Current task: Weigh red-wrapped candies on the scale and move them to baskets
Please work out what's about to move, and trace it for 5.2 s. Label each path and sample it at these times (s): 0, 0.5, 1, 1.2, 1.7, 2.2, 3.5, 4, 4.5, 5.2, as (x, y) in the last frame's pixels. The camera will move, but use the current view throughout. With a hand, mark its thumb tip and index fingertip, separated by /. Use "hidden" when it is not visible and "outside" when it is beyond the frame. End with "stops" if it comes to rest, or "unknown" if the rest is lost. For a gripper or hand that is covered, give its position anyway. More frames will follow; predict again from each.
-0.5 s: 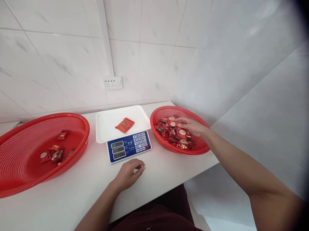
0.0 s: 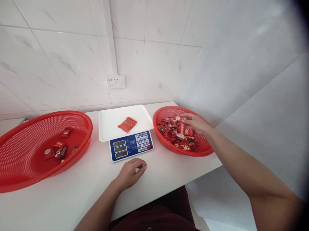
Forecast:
first handful of red candies: (182, 121) (132, 114) (133, 112) (141, 119) (128, 122) stops
red packet with white label: hidden hidden hidden hidden hidden hidden (173, 136) (170, 134) (149, 125) (131, 123)
right hand: (181, 121)/(179, 116) (134, 108)/(135, 109) (135, 111)/(134, 110) (137, 117)/(136, 115) (128, 117)/(125, 109) (124, 118)/(120, 110) (171, 141)/(172, 140) (172, 135)/(172, 136) (151, 126)/(151, 126) (150, 158)/(155, 165)

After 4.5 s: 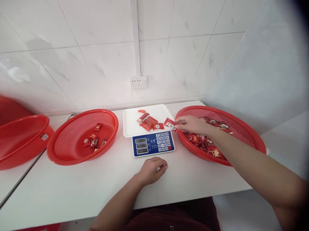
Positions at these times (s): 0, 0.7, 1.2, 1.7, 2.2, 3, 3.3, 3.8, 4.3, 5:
red packet with white label: (170, 124) (153, 122) stops
small dark red candy: hidden hidden hidden (158, 122) (161, 121) (157, 125) (157, 124) (151, 126) (153, 130) (153, 130)
small orange-red candy: (142, 111) (142, 111) (142, 111) (142, 111) (142, 111) (142, 111) (142, 111) (142, 111) (143, 110) (140, 119)
left hand: (165, 167)/(168, 167) (167, 168)/(169, 169) (169, 169)/(170, 169) (150, 131)/(151, 126) (141, 124)/(143, 123) (138, 126)/(139, 125) (140, 128)/(140, 126) (140, 121)/(141, 118) (146, 109)/(145, 112) (145, 120)/(142, 122)
right hand: (174, 126)/(173, 126) (172, 158)/(177, 167) (174, 161)/(170, 163) (173, 166)/(170, 166) stops

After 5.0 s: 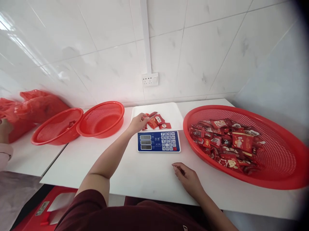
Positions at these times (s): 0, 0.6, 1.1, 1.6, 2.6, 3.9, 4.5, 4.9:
red packet with white label: (158, 119) (158, 119) (158, 119) (158, 119) (158, 119) (158, 119) (155, 118) (114, 108)
left hand: (149, 117)/(148, 119) (146, 122)/(144, 122) (146, 119)/(146, 119) (151, 118)/(150, 115) (150, 126)/(147, 120) (144, 122)/(143, 114) (153, 123)/(154, 120) (117, 111)/(115, 106)

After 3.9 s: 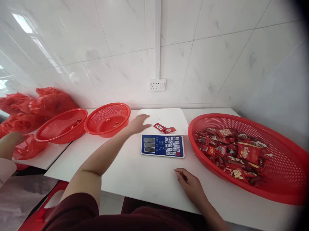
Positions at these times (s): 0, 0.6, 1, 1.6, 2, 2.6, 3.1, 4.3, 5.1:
red packet with white label: (159, 127) (161, 122) (121, 109) (112, 123) stops
second handful of red candies: hidden hidden hidden hidden hidden (213, 140) (226, 142) (176, 110) (157, 122)
left hand: (151, 125)/(149, 117) (159, 127)/(160, 123) (125, 112)/(123, 107) (172, 172)/(175, 172) (172, 173)/(177, 176) (171, 172)/(174, 175) stops
right hand: (177, 173)/(174, 173) (177, 174)/(175, 173) (177, 174)/(175, 173) (212, 150)/(205, 146) unknown

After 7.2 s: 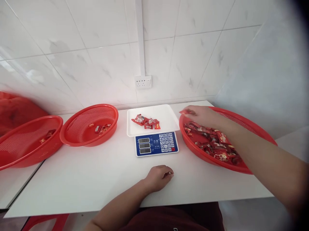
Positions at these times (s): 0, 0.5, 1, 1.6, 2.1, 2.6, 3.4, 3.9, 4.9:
small orange-red square candy: (184, 112) (159, 118) stops
left hand: (171, 175)/(175, 175) (170, 175)/(174, 174) (171, 172)/(175, 174) (147, 129)/(144, 118) (149, 119)/(147, 116) (156, 120)/(156, 118) (147, 115)/(149, 115) (140, 118)/(144, 116) (138, 126)/(142, 123)
right hand: (186, 115)/(181, 115) (173, 143)/(167, 141) (173, 168)/(169, 167) (173, 170)/(169, 169) stops

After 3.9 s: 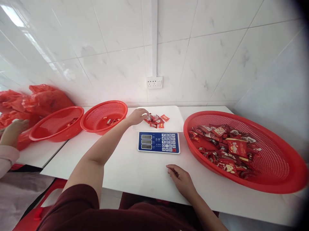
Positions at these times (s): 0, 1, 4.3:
left hand: (145, 115)/(150, 114) (143, 123)/(147, 120) unknown

